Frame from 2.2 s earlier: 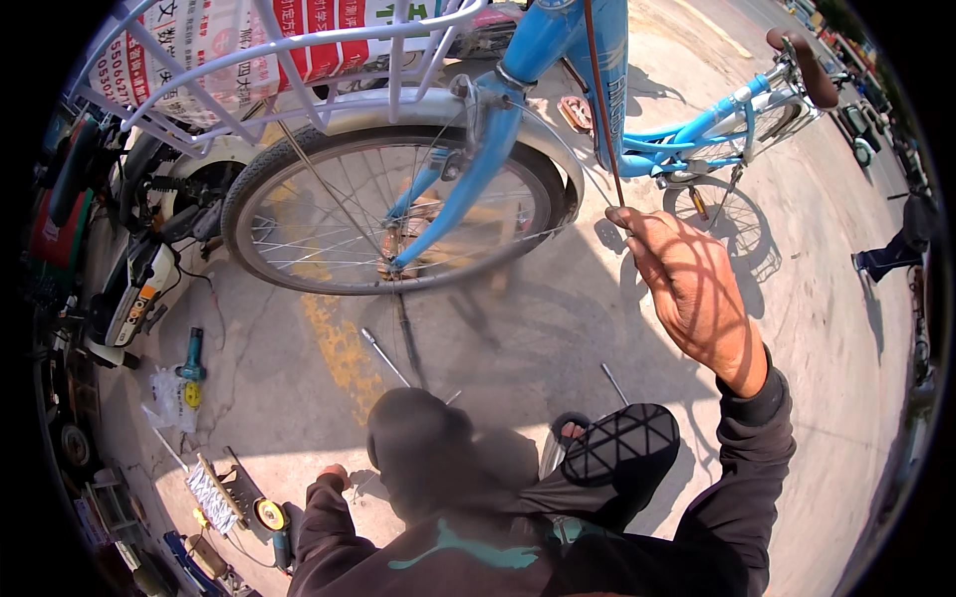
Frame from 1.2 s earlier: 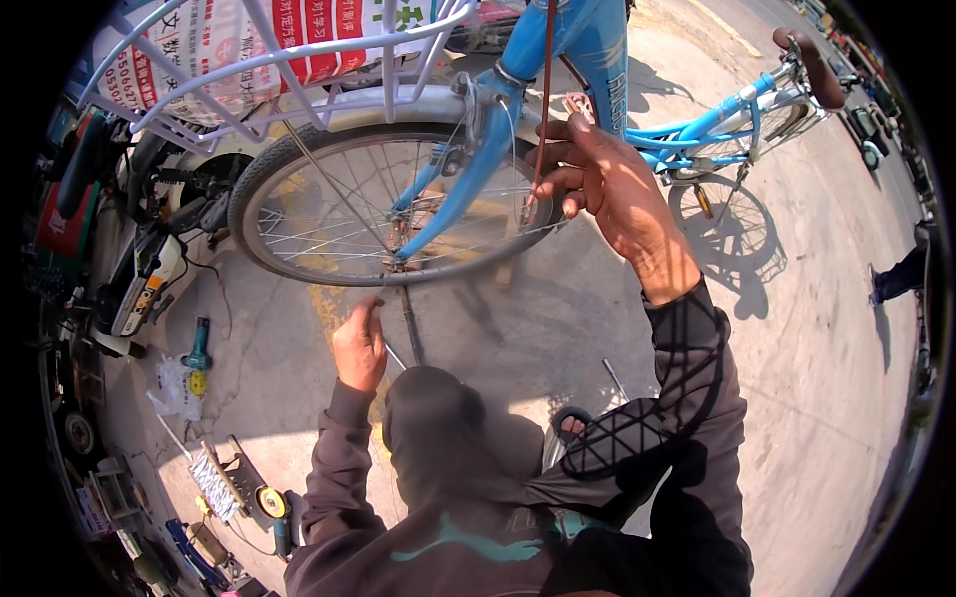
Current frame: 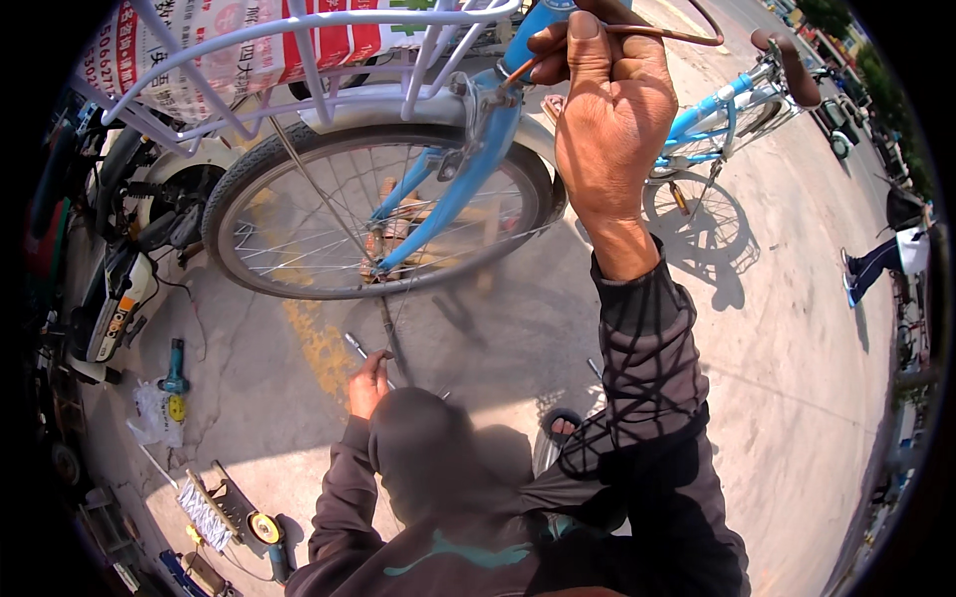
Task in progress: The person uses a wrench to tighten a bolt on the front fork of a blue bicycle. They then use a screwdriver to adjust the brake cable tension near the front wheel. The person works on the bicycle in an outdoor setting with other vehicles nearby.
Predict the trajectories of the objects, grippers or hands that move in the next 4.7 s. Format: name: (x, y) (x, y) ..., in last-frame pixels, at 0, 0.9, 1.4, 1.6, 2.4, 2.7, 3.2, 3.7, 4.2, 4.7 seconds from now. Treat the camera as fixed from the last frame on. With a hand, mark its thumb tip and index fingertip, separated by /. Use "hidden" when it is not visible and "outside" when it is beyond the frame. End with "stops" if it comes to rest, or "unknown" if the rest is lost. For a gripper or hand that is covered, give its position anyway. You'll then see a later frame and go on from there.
brake cable with brown housing: (635, 31) (607, 75) (529, 61) (571, 73) (598, 110) (615, 105) (641, 116) (645, 119) (651, 123) (656, 118)
left hand: (381, 362)/(385, 357) (443, 366)/(450, 359) (354, 502)/(357, 499) (372, 538)/(373, 530) (472, 387)/(469, 374) (573, 415)/(599, 402) (467, 174)/(451, 146) (476, 161)/(466, 147) stops
right hand: (576, 19)/(568, 6) (470, 224)/(472, 222) (473, 234)/(470, 223) (447, 254)/(436, 240) (487, 281)/(490, 258) (477, 318)/(459, 290) (566, 153)/(535, 123) (549, 159)/(532, 134) (541, 155)/(525, 130) (532, 152)/(505, 127)

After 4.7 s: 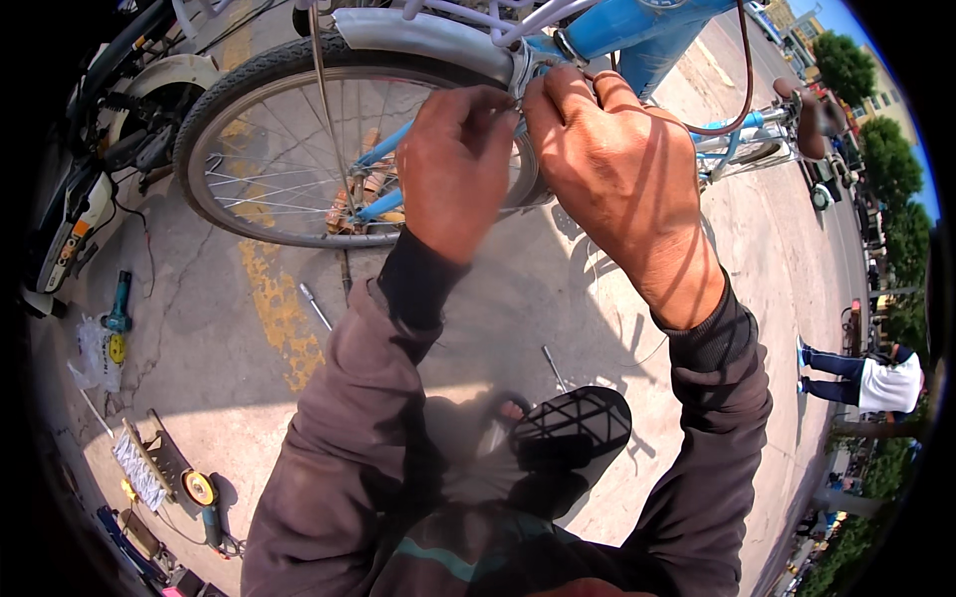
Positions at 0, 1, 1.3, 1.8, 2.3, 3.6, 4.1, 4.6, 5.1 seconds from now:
brake cable with brown housing: (705, 131) (683, 126) (684, 122) (697, 128) (695, 131) (689, 132) (684, 139) (660, 125) (636, 105)
metal brake caliper: (521, 78) (521, 89) (521, 85) (532, 85) (535, 89) (514, 114) (500, 117) (509, 96) (500, 82)
left hand: (511, 124)/(502, 106) (482, 136)/(429, 109) (483, 145)/(410, 102) (488, 137)/(471, 70) (483, 141)/(471, 72) (486, 140)/(465, 70) (482, 135)/(464, 72) (471, 129)/(453, 69) (461, 125)/(448, 73)
right hand: (577, 126)/(560, 94) (578, 126)/(570, 98) (578, 117)/(573, 96) (573, 132)/(579, 106) (577, 132)/(575, 112) (517, 137)/(513, 104) (516, 137)/(507, 107) (340, 342)/(338, 338) (426, 432)/(419, 423)

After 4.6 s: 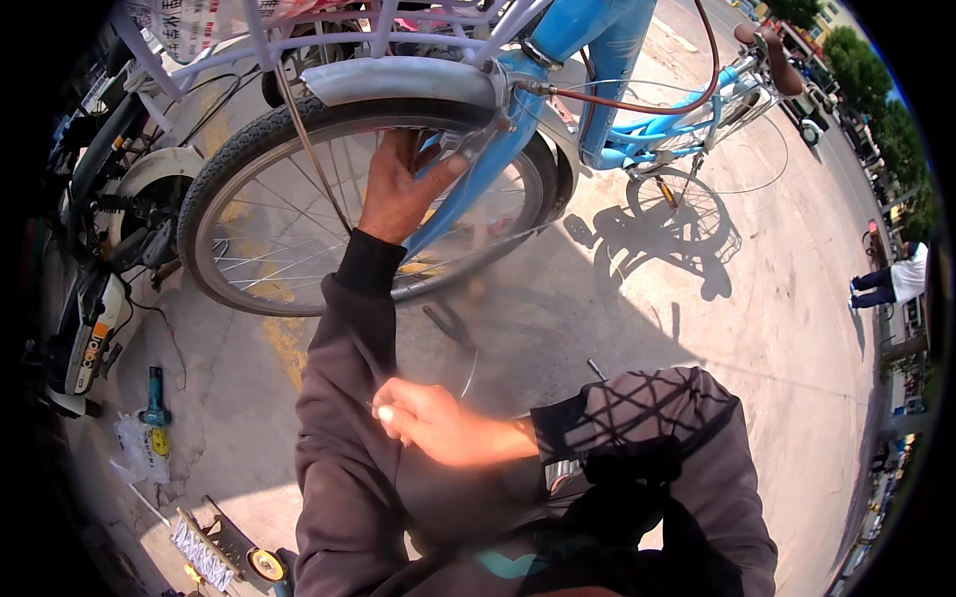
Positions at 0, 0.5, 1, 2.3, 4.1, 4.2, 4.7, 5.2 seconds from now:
brake cable with brown housing: (650, 109) (618, 97) (639, 100) (635, 91) (663, 105) (663, 105) (663, 105) (655, 103)
metal brake caliper: (496, 119) (485, 108) (482, 105) (478, 108) (506, 111) (510, 115) (501, 113) (478, 117)
left hand: (469, 161)/(435, 106) (457, 160)/(431, 110) (453, 154)/(429, 110) (454, 157)/(427, 109) (462, 162)/(441, 108) (461, 161)/(440, 111) (450, 150)/(434, 106) (444, 151)/(427, 112)
right hand: (386, 403)/(383, 399) (490, 471)/(481, 464) (462, 151)/(475, 166) (538, 229)/(532, 207) (474, 141)/(553, 79) (473, 140)/(555, 76) (471, 137)/(552, 80) (489, 160)/(529, 135)

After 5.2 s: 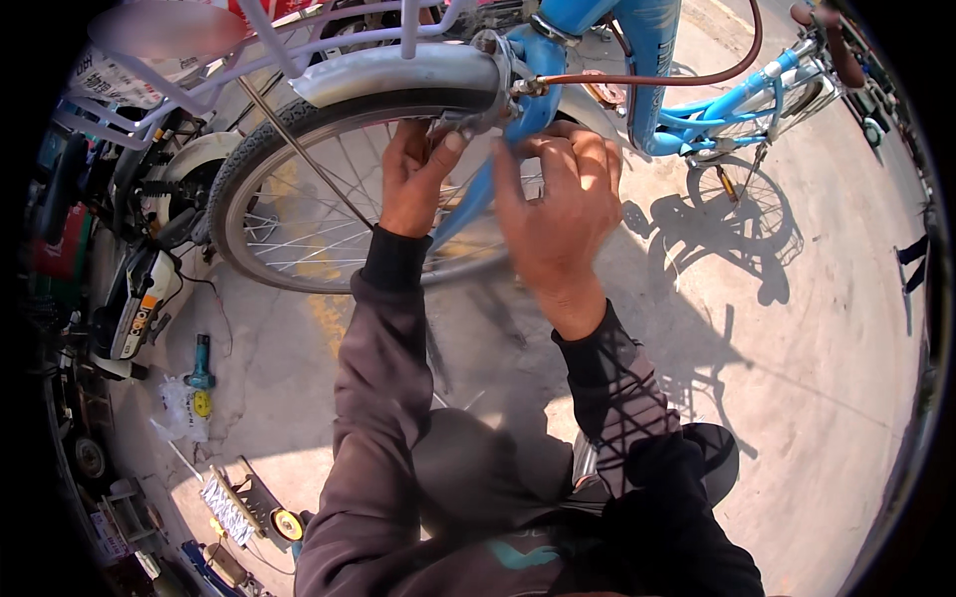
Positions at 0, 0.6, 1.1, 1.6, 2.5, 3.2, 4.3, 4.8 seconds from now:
T-handle socket wrench: hidden (673, 383) (673, 383) (673, 383) (689, 392) (659, 180) (637, 145) (630, 126)
brake cable with brown housing: (680, 81) (660, 67) (629, 71) (629, 65) (628, 56) stops
metal brake caliper: (496, 101) (483, 109) (472, 108) (427, 86) (422, 102) (445, 99) (446, 103) (447, 107)
left hand: (459, 139)/(443, 99) (455, 141)/(439, 99) (445, 137)/(432, 99) (413, 116)/(412, 110) (407, 138)/(402, 120) (433, 133)/(424, 103) (436, 138)/(420, 96) (441, 136)/(419, 93)
right hand: (501, 149)/(541, 122) (484, 185)/(495, 179) (495, 180)/(507, 173) (583, 204)/(598, 183) (710, 405)/(690, 407) (733, 237)/(715, 222) (703, 172)/(690, 155) (741, 149)/(724, 127)

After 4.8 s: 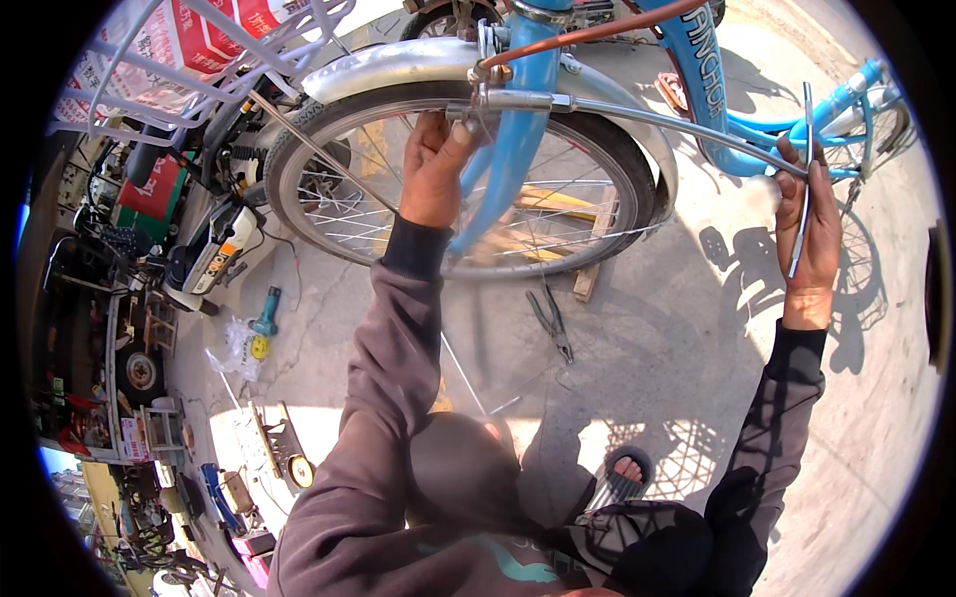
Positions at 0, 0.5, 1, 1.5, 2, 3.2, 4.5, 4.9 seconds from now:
metal brake caliper: (481, 99) (484, 96) (490, 93) (486, 94) (491, 94) (497, 94) (480, 89) (453, 94)
right hand: (820, 170)/(803, 142) (793, 207)/(786, 162) (801, 171)/(779, 159) (798, 201)/(795, 160) (792, 168)/(763, 180) (820, 170)/(783, 160) (812, 214)/(820, 143) (792, 191)/(800, 134)

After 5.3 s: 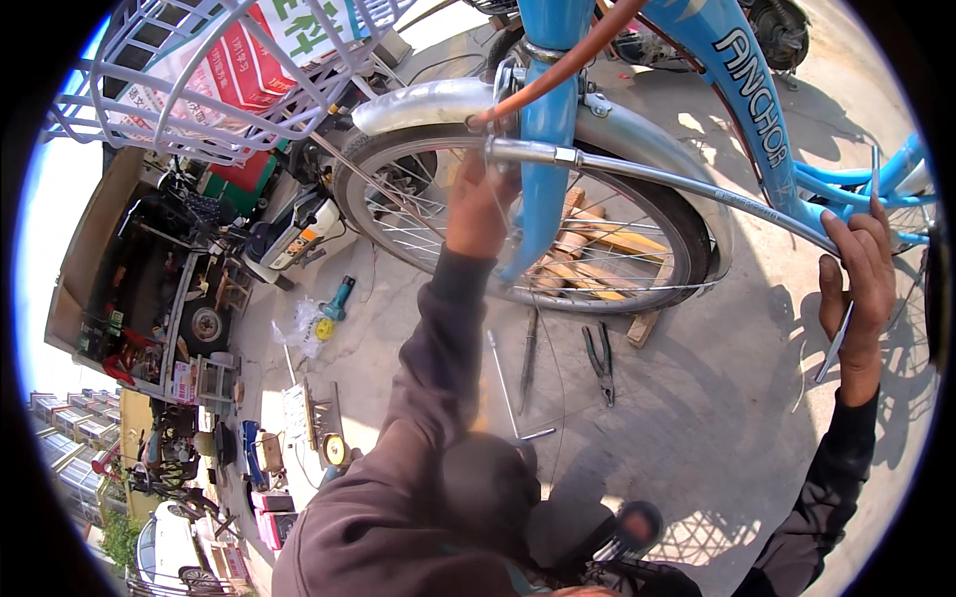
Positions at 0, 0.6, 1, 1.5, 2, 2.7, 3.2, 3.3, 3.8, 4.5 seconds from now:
T-handle socket wrench: (695, 185) (692, 188) (686, 184) (698, 167) (702, 170) (706, 190) (739, 388) (723, 438) (679, 478) (679, 478)
metal brake caliper: (497, 127) (482, 130) (491, 129) (526, 126) (534, 129) (550, 130) (547, 124) (547, 122) (526, 122) (526, 122)
left hand: (498, 159)/(501, 134) (493, 163)/(500, 133) (493, 161)/(500, 134) (514, 163)/(518, 118) (520, 163)/(528, 119) (522, 165)/(530, 123) (514, 168)/(534, 117) (523, 172)/(537, 119) (547, 195)/(517, 160) (582, 212)/(527, 157)
right hand: (824, 245)/(824, 212) (833, 237)/(824, 229) (838, 232)/(824, 230) (880, 205)/(838, 210) (879, 206)/(850, 215) (868, 208)/(855, 259) (798, 429)/(769, 446) (763, 470)/(738, 480) (705, 528)/(693, 538) (817, 271)/(834, 212)

